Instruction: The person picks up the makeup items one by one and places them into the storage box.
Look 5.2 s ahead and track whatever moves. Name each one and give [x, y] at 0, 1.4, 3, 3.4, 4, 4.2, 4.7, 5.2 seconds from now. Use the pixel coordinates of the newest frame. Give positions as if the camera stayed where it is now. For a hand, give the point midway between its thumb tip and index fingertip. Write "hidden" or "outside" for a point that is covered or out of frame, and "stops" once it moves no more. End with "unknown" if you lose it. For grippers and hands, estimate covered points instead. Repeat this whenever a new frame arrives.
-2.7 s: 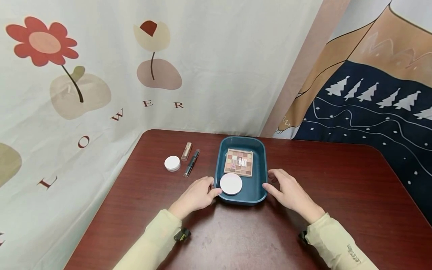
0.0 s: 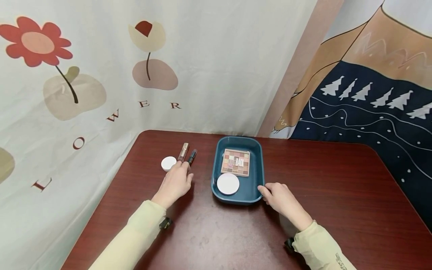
black makeup pen: [190, 162] [191, 163] [200, 162] [204, 161] [215, 161] [217, 163] [224, 167] [232, 170]
left hand: [184, 174] [181, 170] [191, 173] [195, 172] [204, 173] [207, 174] [215, 174] [225, 173]

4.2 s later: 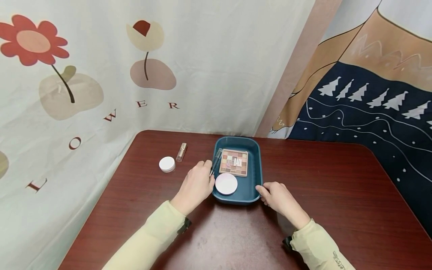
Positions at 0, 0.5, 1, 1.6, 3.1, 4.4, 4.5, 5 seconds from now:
black makeup pen: [215, 163] [222, 167] [230, 170] [237, 174] [249, 179] stops
left hand: [206, 174] [214, 174] [223, 173] [230, 177] [241, 183] [243, 183] [243, 182] [242, 186]

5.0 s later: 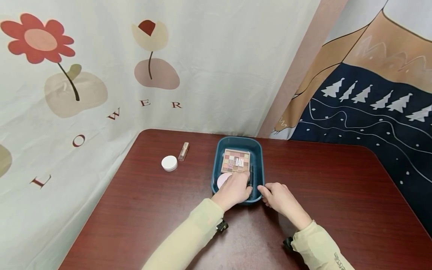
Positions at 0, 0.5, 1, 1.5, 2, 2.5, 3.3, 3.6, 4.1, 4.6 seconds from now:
left hand: [244, 186] [242, 190] [241, 191] [235, 189] [230, 187] [223, 185] [208, 177] [203, 175] [194, 173] [187, 171]

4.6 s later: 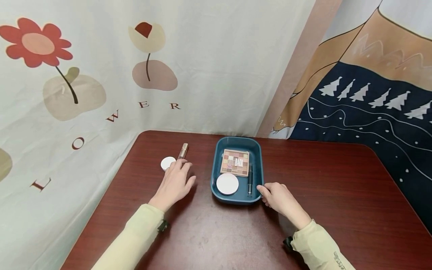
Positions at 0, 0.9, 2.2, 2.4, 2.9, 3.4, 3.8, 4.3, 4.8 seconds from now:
small white round jar: [168, 164] hidden [169, 164] [169, 163] [169, 164] [170, 163] [173, 163] [178, 162] [182, 162]
left hand: [186, 171] [175, 168] [166, 163] [166, 163] [165, 164] [166, 164] [169, 164] [174, 163] [178, 162]

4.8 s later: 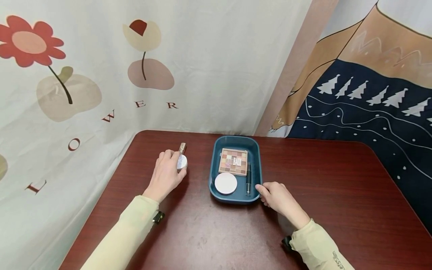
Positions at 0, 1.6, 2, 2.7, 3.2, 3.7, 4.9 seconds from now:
small white round jar: [180, 162] [205, 164] [213, 165] [228, 169] [235, 173] [238, 175] [246, 177]
left hand: [176, 162] [202, 163] [211, 166] [225, 169] [232, 173] [234, 176] [241, 177]

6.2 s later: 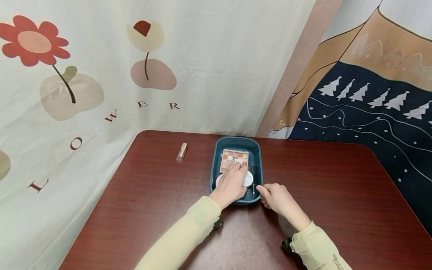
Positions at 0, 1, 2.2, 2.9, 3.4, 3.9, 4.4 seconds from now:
left hand: [241, 179] [229, 173] [220, 167] [209, 163] [202, 158] [196, 155] [191, 154]

